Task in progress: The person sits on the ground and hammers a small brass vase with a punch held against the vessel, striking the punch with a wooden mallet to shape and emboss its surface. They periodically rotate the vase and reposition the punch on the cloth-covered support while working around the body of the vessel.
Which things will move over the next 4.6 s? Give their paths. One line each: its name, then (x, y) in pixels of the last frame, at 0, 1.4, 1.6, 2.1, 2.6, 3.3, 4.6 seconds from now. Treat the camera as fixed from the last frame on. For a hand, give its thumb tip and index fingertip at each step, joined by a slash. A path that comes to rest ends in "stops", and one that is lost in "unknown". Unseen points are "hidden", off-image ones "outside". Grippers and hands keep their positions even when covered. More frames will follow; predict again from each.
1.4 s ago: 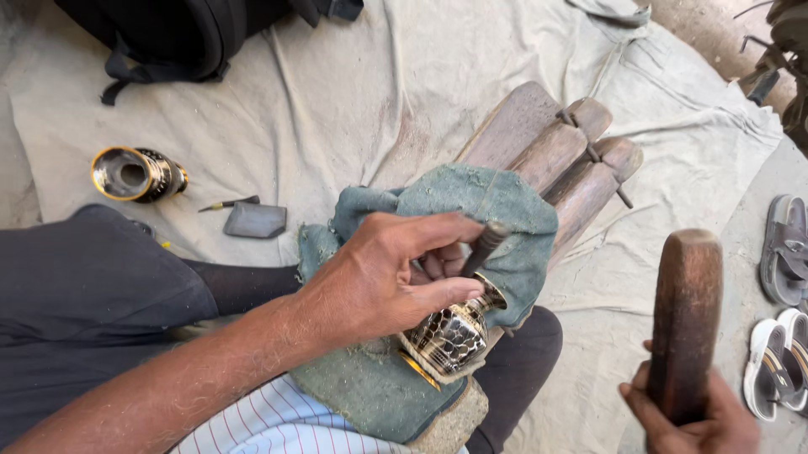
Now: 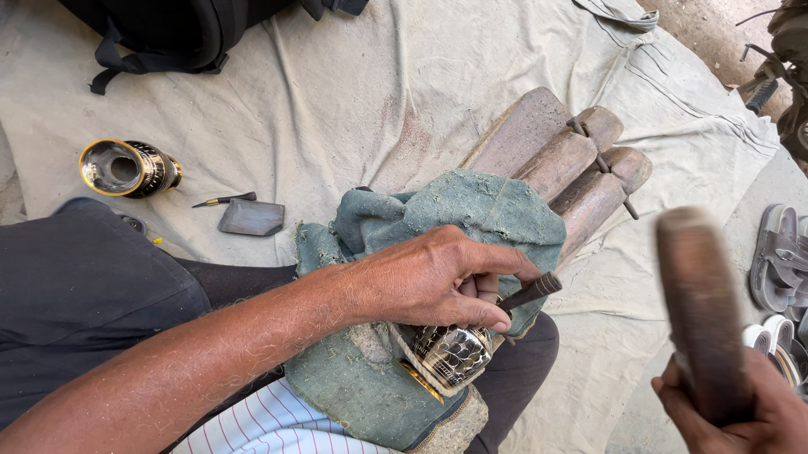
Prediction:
wooden mallet: (703, 318) (701, 320) (727, 316) (751, 318) (752, 388) (739, 320) (505, 338)
left hand: (502, 332)/(537, 277) (500, 334)/(535, 280) (500, 331)/(532, 279) (499, 332)/(531, 280) (498, 330)/(534, 272) (500, 333)/(524, 283) (422, 336)/(438, 303)
right hand: (657, 381)/(679, 355) (658, 384)/(670, 345) (666, 379)/(680, 347) (657, 382)/(682, 362) (683, 371)/(713, 351) (681, 392)/(703, 383) (448, 380)/(471, 333)

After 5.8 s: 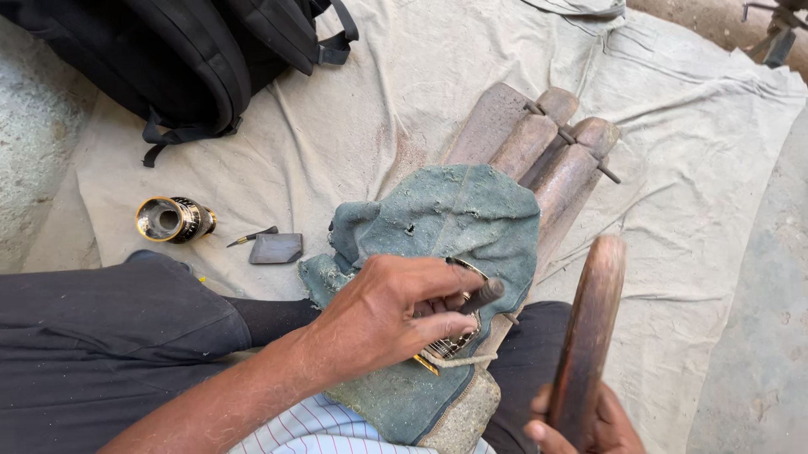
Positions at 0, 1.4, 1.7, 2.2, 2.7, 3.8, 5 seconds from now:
steel punch: (477, 299) (506, 310) (505, 309) (510, 316) (515, 319) (521, 302) (526, 308)
wooden mallet: (586, 343) (692, 337) (610, 370) (614, 373) (635, 375) (666, 349) (621, 348)
left hand: (470, 332)/(483, 290) (483, 334)/(512, 293) (483, 334)/(515, 294) (492, 337)/(523, 300) (500, 343)/(533, 307) (506, 334)/(537, 287) (504, 340)/(537, 295)
right hand: (538, 420)/(562, 382) (629, 412)/(666, 339) (628, 413)/(646, 355) (615, 420)/(644, 371) (616, 420)/(646, 372) (601, 405)/(620, 372) (603, 400)/(620, 363)

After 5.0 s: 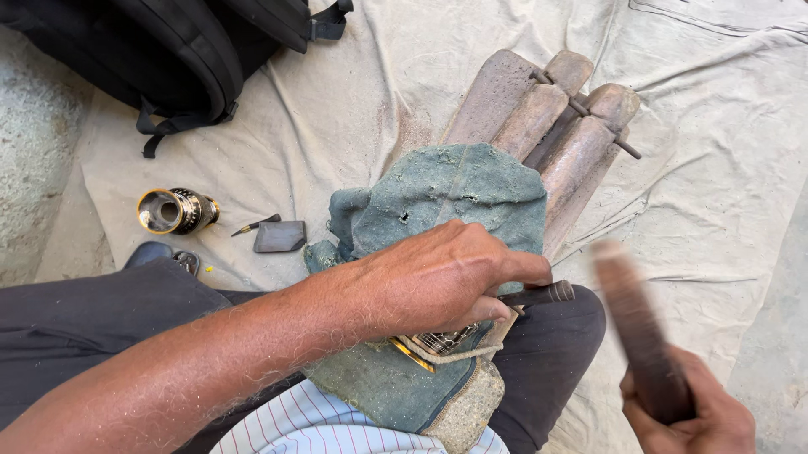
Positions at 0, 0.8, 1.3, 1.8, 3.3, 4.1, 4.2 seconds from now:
steel punch: (533, 296) (533, 296) (534, 298) (536, 297) (496, 274) (475, 283) (474, 286)
wooden mallet: (641, 333) (649, 339) (650, 338) (729, 343) (724, 304) (651, 269) (631, 304)
left hand: (509, 330)/(546, 283) (511, 330)/(547, 278) (511, 331)/(555, 281) (508, 330)/(552, 281) (491, 309)/(503, 260) (480, 307)/(473, 267) (477, 308)/(470, 272)
right hand: (621, 386)/(640, 348) (648, 396)/(666, 355) (639, 393)/(659, 355) (640, 390)/(665, 353) (646, 373)/(678, 351) (676, 346)/(685, 269) (682, 342)/(683, 273)

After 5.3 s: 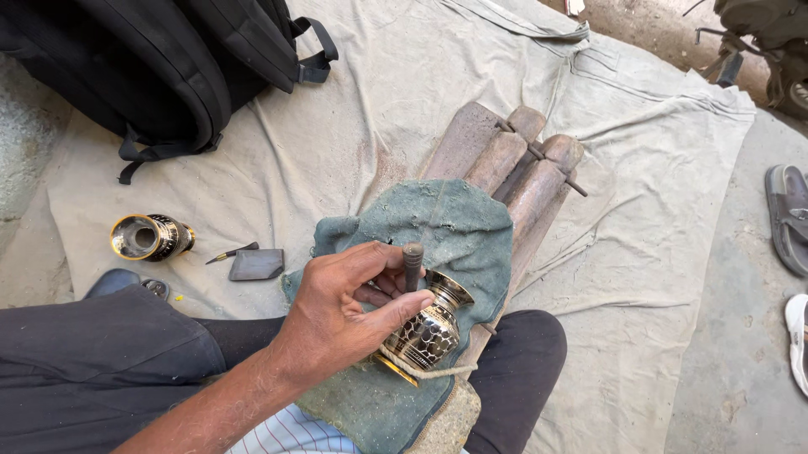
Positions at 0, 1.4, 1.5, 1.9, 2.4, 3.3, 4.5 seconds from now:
steel punch: (412, 272) (493, 319) (495, 320) (498, 327) (476, 328) (491, 358) (497, 356)
wooden mallet: hidden (619, 380) (647, 372) (585, 384) (593, 368) (618, 420) (618, 411)
left hand: (423, 302)/(421, 273) (473, 347)/(499, 308) (473, 348)/(500, 309) (477, 351)/(505, 317) (462, 358)/(488, 312) (462, 387)/(502, 348) (470, 384)/(512, 348)
right hand: (570, 410)/(596, 391) (575, 441)/(597, 408) (586, 425)/(615, 395) (578, 443)/(601, 427) (549, 431)/(568, 404) (634, 439)/(631, 434) (634, 453)/(633, 416)

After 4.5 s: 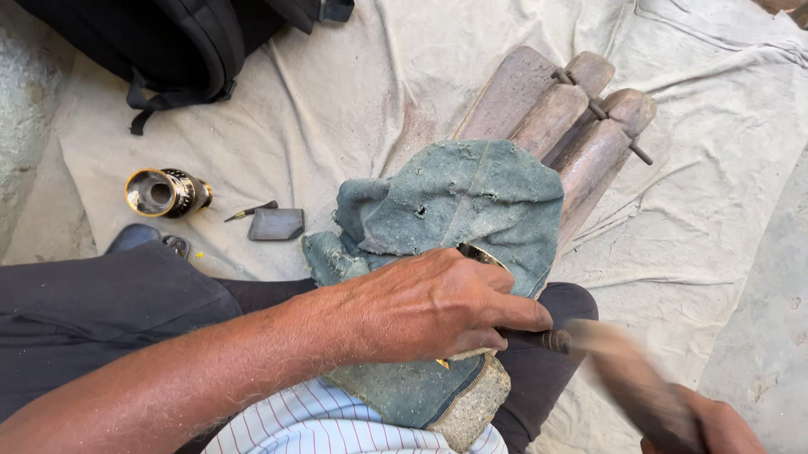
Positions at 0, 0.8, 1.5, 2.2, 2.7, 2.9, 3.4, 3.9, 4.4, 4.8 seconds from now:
steel punch: (530, 337) (519, 291) (526, 303) (529, 310) (529, 309) (532, 308) (529, 312) (534, 317) (539, 308) (539, 313)
wooden mallet: (638, 385) (692, 356) (716, 337) (659, 350) (634, 360) (732, 356) (635, 357) (669, 371) (752, 363) (755, 394)
left hand: (499, 363)/(548, 329) (505, 323)/(530, 274) (505, 329)/(536, 292) (503, 341)/(546, 299) (503, 339)/(545, 297) (507, 337)/(545, 295) (504, 342)/(548, 297) (505, 348)/(553, 307) (510, 336)/(549, 293) (510, 342)/(556, 299)
right hand: (650, 426)/(653, 390) (624, 408)/(646, 366) (655, 387)/(677, 349) (642, 395)/(657, 363) (652, 406)/(657, 366) (640, 409)/(674, 355) (652, 396)/(681, 383) (652, 397)/(675, 385) (670, 397)/(700, 389) (665, 389)/(702, 364)

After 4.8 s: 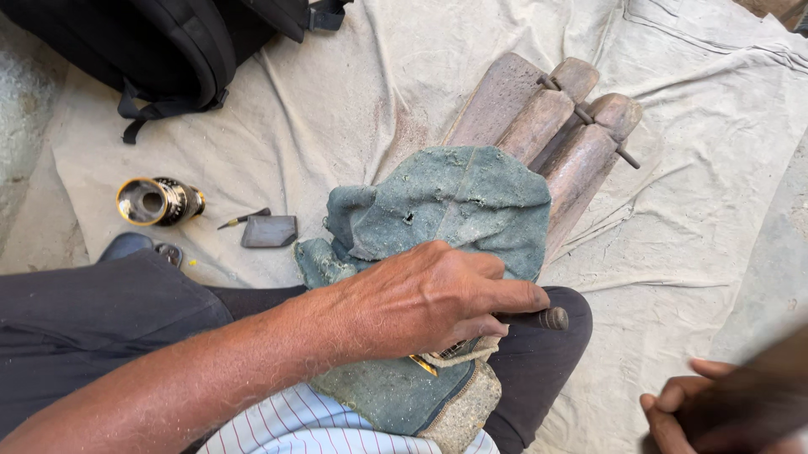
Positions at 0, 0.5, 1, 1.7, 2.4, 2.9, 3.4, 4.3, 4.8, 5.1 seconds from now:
steel punch: (529, 318) (538, 325) (517, 334) (515, 335) (519, 327) (514, 326) (517, 326) (517, 330) (514, 321) (525, 327)
wooden mallet: (751, 397) (738, 429) (694, 362) (652, 375) (739, 400) (669, 372) (735, 381) (645, 371) (752, 409) (679, 370)
left hand: (500, 348)/(546, 304) (507, 356)/(545, 313) (488, 355)/(525, 318) (489, 363)/(527, 325) (489, 358)/(527, 317) (488, 356)/(526, 317) (490, 357)/(531, 314) (490, 360)/(532, 318) (491, 354)/(527, 312) (494, 357)/(537, 318)
right hand: (661, 393)/(697, 367) (665, 397)/(710, 377) (648, 409)/(666, 390) (666, 402)/(680, 386) (647, 401)/(676, 380) (632, 414)/(651, 379) (657, 400)/(677, 382) (656, 411)/(674, 390) (647, 395)/(670, 381) (642, 411)/(654, 385)

